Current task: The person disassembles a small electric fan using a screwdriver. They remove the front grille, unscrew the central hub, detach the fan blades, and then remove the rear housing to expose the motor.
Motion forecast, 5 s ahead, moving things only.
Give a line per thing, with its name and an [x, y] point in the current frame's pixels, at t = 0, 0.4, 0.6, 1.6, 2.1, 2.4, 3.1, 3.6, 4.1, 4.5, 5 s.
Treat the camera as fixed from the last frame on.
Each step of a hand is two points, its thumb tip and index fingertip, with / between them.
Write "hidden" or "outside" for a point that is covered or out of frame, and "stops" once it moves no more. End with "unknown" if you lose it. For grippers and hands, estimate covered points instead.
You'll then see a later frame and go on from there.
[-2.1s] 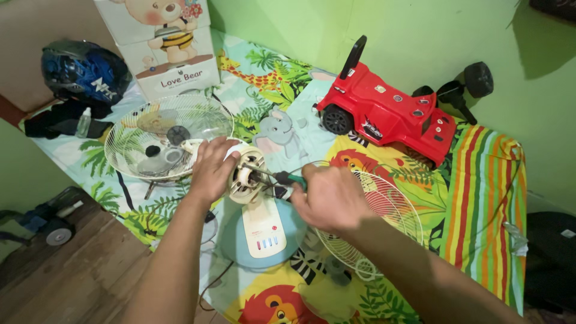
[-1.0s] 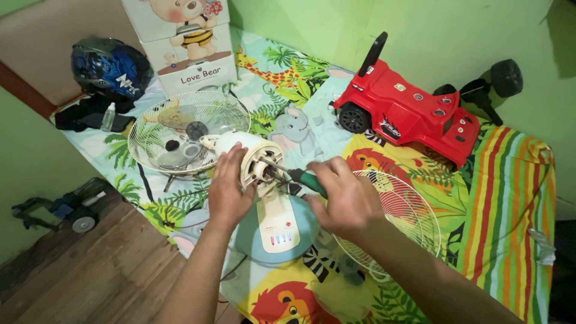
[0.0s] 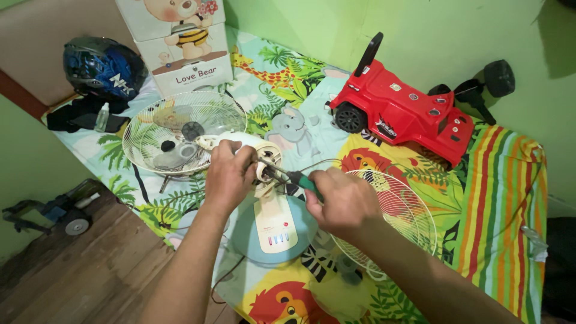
right hand: [306, 191]/[311, 181] [310, 190]/[312, 180] [310, 195]/[307, 170] [315, 200]/[301, 182] [305, 202]/[309, 172] [308, 199]/[302, 176] [304, 188]/[304, 177] [310, 196]/[298, 178] [311, 190]/[316, 171] [319, 194]/[307, 186] [313, 197]/[320, 180]

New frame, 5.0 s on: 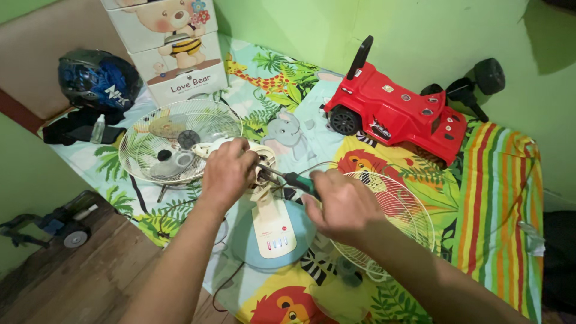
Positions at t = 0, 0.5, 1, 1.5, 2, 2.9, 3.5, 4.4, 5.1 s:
green-handled screwdriver: [295, 180] [296, 180] [308, 179] [304, 184] [303, 184] [322, 180] [347, 195] [347, 201] [303, 186]
left hand: [252, 169]/[253, 161] [253, 168]/[258, 161] [255, 168]/[257, 159] [254, 172]/[257, 165] [253, 174]/[255, 167] [261, 181]/[255, 173] [305, 270]/[307, 263] [300, 264]/[296, 252] [240, 165]/[242, 145]
right hand: [309, 199]/[315, 182] [319, 199]/[306, 189] [336, 196]/[320, 185] [331, 203]/[318, 188] [331, 202]/[319, 189] [342, 198]/[345, 184] [371, 215]/[370, 204] [367, 222]/[365, 209] [322, 203]/[324, 190]

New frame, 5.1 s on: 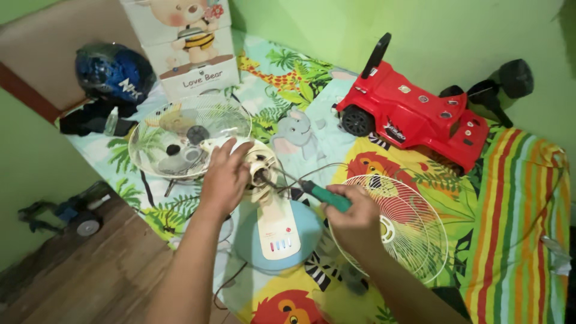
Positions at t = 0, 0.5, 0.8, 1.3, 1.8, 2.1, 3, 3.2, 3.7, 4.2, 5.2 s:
green-handled screwdriver: [309, 187] [303, 186] [301, 184] [303, 184] [300, 181] [297, 178] [298, 175] [299, 176] stops
left hand: [246, 163]/[250, 142] [242, 162]/[246, 143] [243, 162]/[246, 142] [245, 162]/[248, 142] [244, 161]/[248, 142] [243, 162]/[247, 143] [245, 159]/[248, 140] [246, 160]/[249, 141] [251, 165]/[262, 144] stops
right hand: [327, 205]/[330, 192] [316, 203]/[321, 188] [314, 202]/[320, 189] [317, 201]/[323, 189] [314, 197]/[319, 182] [306, 192]/[313, 185] [314, 192]/[311, 179] [312, 190]/[322, 167] [311, 193]/[312, 180] [323, 197]/[311, 174] [312, 190]/[322, 187]

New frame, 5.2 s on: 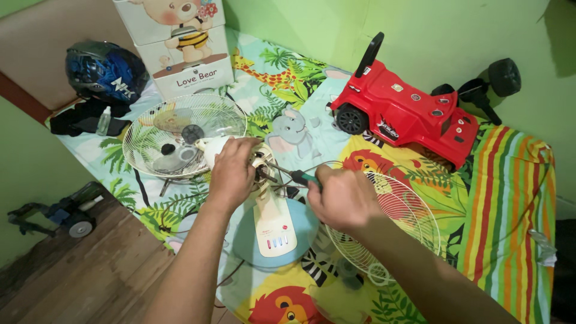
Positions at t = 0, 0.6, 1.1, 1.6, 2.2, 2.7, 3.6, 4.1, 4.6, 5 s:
green-handled screwdriver: [300, 177] [299, 175] [301, 173] [297, 174] [300, 173] [301, 173] [319, 188] [311, 184] [313, 182] [321, 185]
left hand: [247, 166]/[257, 141] [247, 164]/[256, 140] [247, 161]/[252, 135] [245, 162]/[253, 136] [244, 162]/[251, 137] [243, 161]/[250, 136] [258, 167]/[266, 166] [254, 168]/[266, 164] [266, 153]/[266, 153] [268, 156]/[268, 156]
right hand: [313, 187]/[323, 183] [313, 195]/[312, 166] [310, 180]/[318, 155] [312, 189]/[306, 166] [305, 186]/[315, 160] [309, 188]/[316, 159] [336, 201]/[340, 188] [328, 199]/[332, 183] [332, 196]/[333, 181] [340, 197]/[343, 184]

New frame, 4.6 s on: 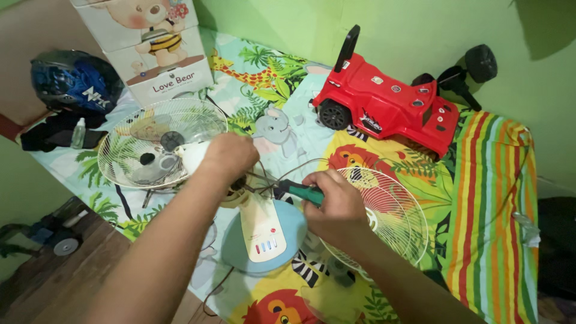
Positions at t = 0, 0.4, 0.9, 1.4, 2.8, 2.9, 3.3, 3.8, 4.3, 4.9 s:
green-handled screwdriver: [287, 186] [296, 188] [295, 190] [294, 193] [289, 193] [290, 194] [293, 192] [300, 191] [306, 190] [325, 189]
left hand: [243, 158]/[243, 158] [245, 161]/[246, 161] [248, 169]/[248, 166] [256, 165]/[256, 164] [237, 195]/[255, 177] [241, 188]/[256, 177] [237, 177]/[252, 176] [264, 153]/[266, 151] [256, 160]/[264, 148] [228, 215]/[289, 198]
right hand: [308, 199]/[307, 183] [316, 199]/[318, 186] [315, 199]/[317, 187] [313, 200]/[315, 189] [309, 203]/[309, 188] [309, 205]/[311, 190] [313, 206]/[315, 189] [319, 207]/[322, 190] [324, 206]/[330, 191] [343, 206]/[347, 193]

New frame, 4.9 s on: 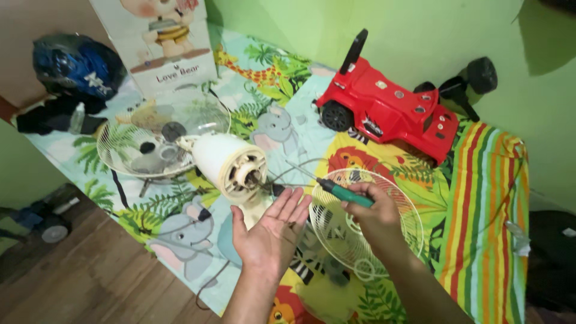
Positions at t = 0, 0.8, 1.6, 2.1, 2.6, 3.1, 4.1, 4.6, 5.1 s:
green-handled screwdriver: [328, 186] [339, 203] [280, 199] [274, 202] [276, 204] [276, 205] [269, 198] stops
left hand: [233, 206]/[292, 193] [280, 257]/[285, 254] [239, 184]/[236, 135] [240, 186]/[235, 140] [241, 184]/[232, 138] [241, 185]/[232, 140] stops
right hand: [345, 203]/[349, 191] [354, 221]/[359, 209] [298, 218]/[302, 203] [291, 221]/[298, 207] [292, 221]/[296, 211] [290, 218]/[294, 217] [274, 214]/[281, 199] [278, 210]/[290, 204] [277, 215]/[285, 204]

